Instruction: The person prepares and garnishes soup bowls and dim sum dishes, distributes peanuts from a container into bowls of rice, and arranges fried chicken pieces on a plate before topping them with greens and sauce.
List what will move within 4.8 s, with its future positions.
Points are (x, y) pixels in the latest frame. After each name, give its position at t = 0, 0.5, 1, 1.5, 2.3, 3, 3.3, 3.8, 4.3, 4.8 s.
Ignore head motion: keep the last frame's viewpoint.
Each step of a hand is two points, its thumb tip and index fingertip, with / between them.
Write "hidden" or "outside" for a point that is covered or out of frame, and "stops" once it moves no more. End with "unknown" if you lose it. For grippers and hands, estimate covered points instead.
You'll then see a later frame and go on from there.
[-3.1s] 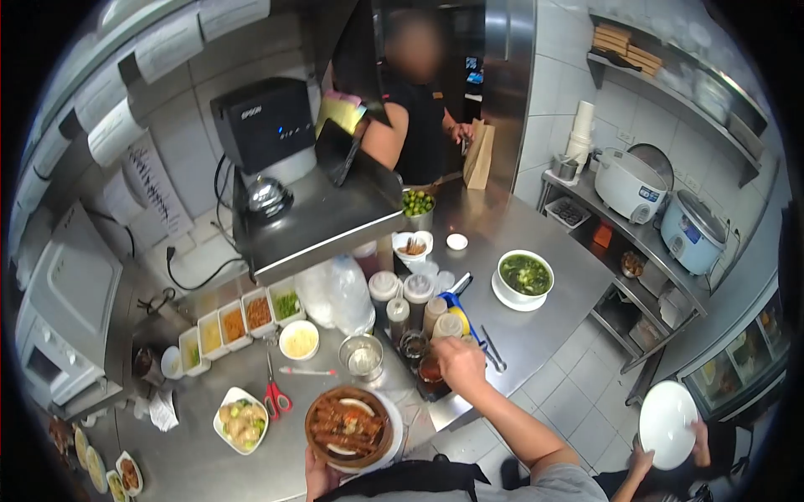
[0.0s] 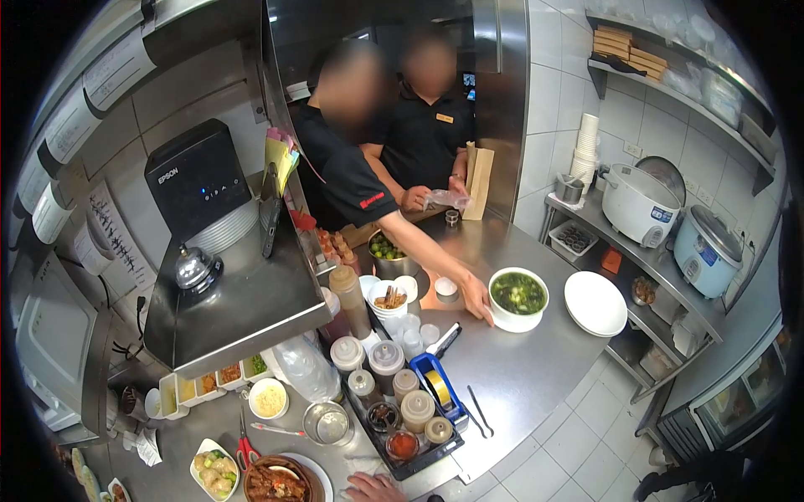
bamboo steamer of chicken feet: (278, 483) (284, 485) (293, 475) stops
white wiping cloth: hidden outside (463, 442) (535, 350) stops
small yellow packet: hidden hidden hidden hidden hidden hidden hidden hidden (148, 447) (457, 340)
right hand: outside/(349, 490) outside unknown

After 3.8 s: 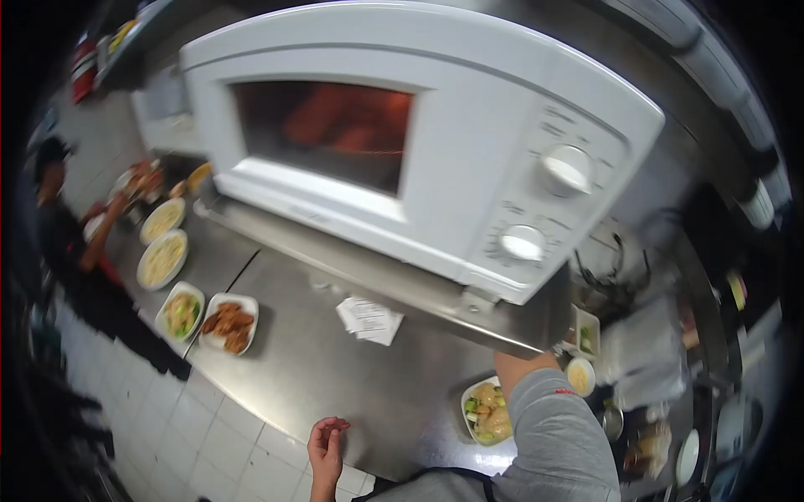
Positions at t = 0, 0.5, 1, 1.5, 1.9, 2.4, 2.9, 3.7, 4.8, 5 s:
small yellow packet: hidden (543, 382) (706, 426) (666, 416) (670, 405) (670, 405) (676, 398) hidden hidden hidden
left hand: (338, 430)/(337, 421) (423, 404)/(424, 394) (630, 417)/(634, 414) (680, 417)/(683, 413) (780, 269)/(781, 247) unknown
right hand: (459, 278)/(455, 276) (560, 380)/(555, 372) (716, 423)/(716, 421) (667, 423)/(670, 423) (666, 417)/(666, 417) (661, 420)/(667, 416) (664, 415)/(671, 408) (655, 430)/(663, 421) (655, 430)/(658, 425) (655, 430)/(657, 425)

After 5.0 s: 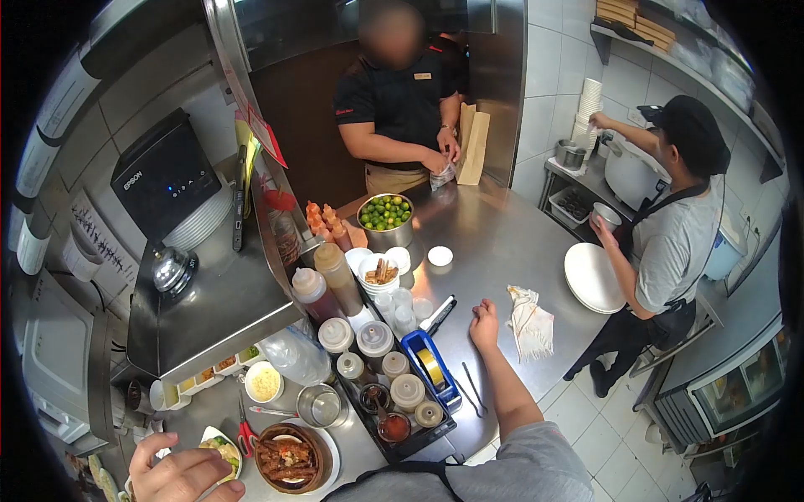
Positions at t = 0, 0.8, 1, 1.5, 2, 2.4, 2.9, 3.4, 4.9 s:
bamboo steamer of chicken feet: (290, 457) (290, 457) (290, 457) (290, 457) (293, 456) (286, 474) (348, 461) (536, 284) (487, 235)
round white underplate: (301, 459) (301, 459) (301, 459) (301, 459) (303, 460) (294, 479) (350, 467) (532, 297) (487, 244)
left hand: (230, 497)/(230, 483) (233, 474)/(239, 464) (178, 482)/(177, 479) outside (277, 477)/(275, 465) (261, 489)/(256, 471) (229, 485)/(229, 461) (125, 338)/(118, 310) (128, 349)/(125, 323)
right hand: (478, 318)/(475, 310) (479, 318)/(476, 311) (484, 314)/(482, 303) (418, 474)/(395, 474) (330, 448)/(328, 437) (322, 475)/(322, 459) (398, 484)/(396, 457) (567, 311)/(566, 298) (396, 272)/(389, 266)

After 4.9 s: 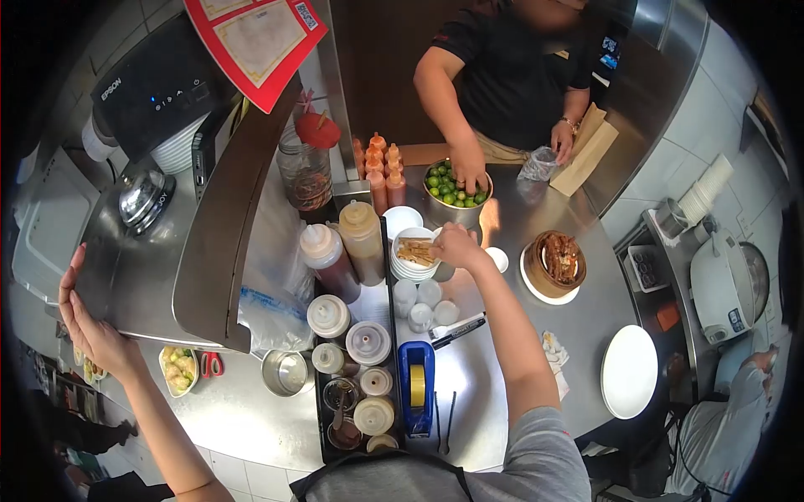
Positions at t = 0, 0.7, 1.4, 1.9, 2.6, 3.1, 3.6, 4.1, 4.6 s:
wooden clothespin: hidden hidden hidden hidden hidden (210, 449) (315, 492) (526, 293) hidden
left hand: (73, 295)/(75, 264) (74, 293)/(77, 265) (74, 293)/(75, 264) (120, 470)/(126, 460) (213, 425)/(215, 418) (210, 458)/(213, 454) outside/(240, 483) (343, 473)/(333, 449) (234, 429)/(229, 412)
right hand: (437, 258)/(433, 247) (418, 234)/(418, 218) (427, 224)/(430, 209) outside (241, 461)/(214, 436) (242, 460)/(219, 435) outside/(298, 485) (518, 297)/(515, 295) (526, 313)/(518, 308)

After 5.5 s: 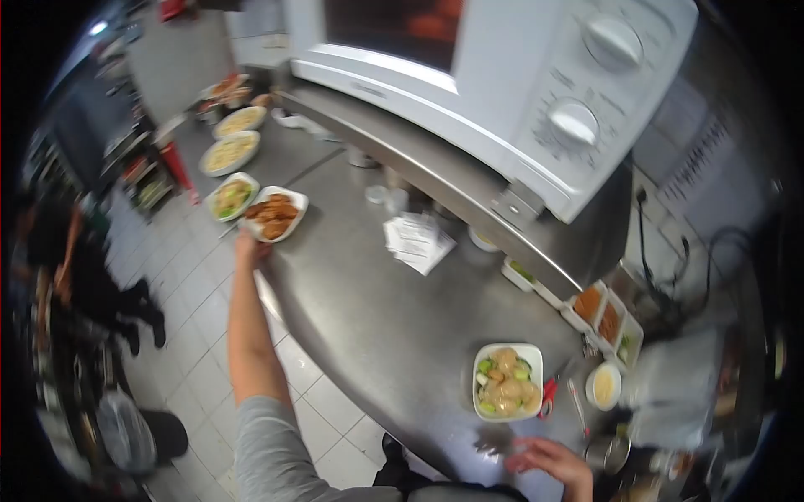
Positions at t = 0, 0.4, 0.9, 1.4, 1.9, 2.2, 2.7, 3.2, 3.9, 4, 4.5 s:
square white plate of fried chicken: (274, 215) (280, 249) (481, 450) (505, 455) stops
square white plate of dumplings and greens: (507, 382) (507, 364) (508, 349) stops
left hand: (244, 226)/(259, 232) (253, 267)/(254, 263) (441, 462)/(436, 440) (471, 471)/(469, 454) (472, 462)/(468, 454) (470, 455)/(467, 449) (509, 482)/(517, 472) (485, 465)/(489, 446) (497, 468)/(513, 442) (491, 468)/(504, 441) (502, 466)/(519, 442)
right hand: (528, 460)/(521, 442) (506, 419)/(510, 392) outside/(492, 484) (523, 488)/(523, 479) (513, 438)/(514, 430) (537, 451)/(537, 443) (530, 483)/(531, 475) (513, 482)/(526, 468) (518, 480)/(532, 465) (519, 479)/(534, 462) (524, 485)/(537, 468)

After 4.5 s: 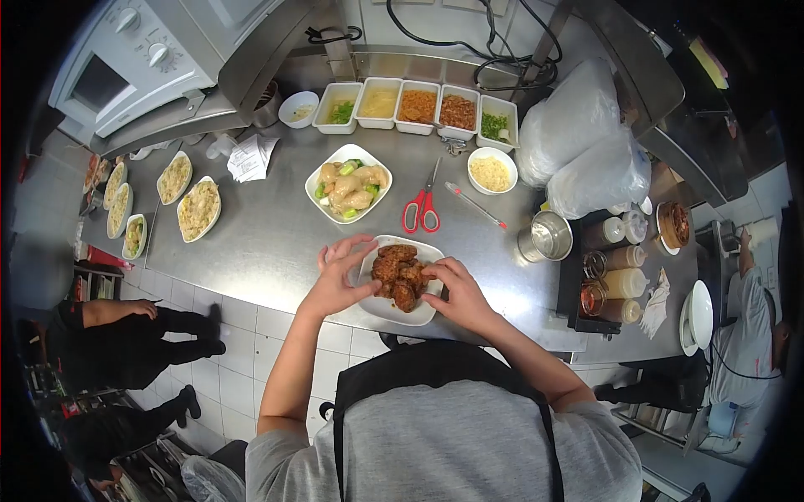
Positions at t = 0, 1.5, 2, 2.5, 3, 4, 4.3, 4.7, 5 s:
white wiping cloth: (656, 305) (679, 339) (426, 313) (416, 307) (417, 315) (432, 307) (440, 309) (447, 316) (445, 314)
square white plate of fried chicken: (402, 279) (398, 278) (376, 291) (377, 289) (378, 288) (388, 268) (397, 266) stops
left hand: (379, 285)/(379, 254) (358, 292)/(357, 278) (356, 255)/(364, 247) (358, 252)/(365, 248) (357, 254)/(362, 249) (370, 308)/(367, 273) (387, 308)/(377, 274) (363, 288)/(348, 260) (382, 282)/(377, 257)
right hand: (427, 299)/(427, 274) (699, 350)/(701, 337) (410, 255)/(395, 251) (402, 263)/(394, 263) (426, 288)/(415, 279) (427, 312)/(419, 300) (410, 318)/(397, 306) (484, 289)/(469, 275) (475, 274)/(459, 256)

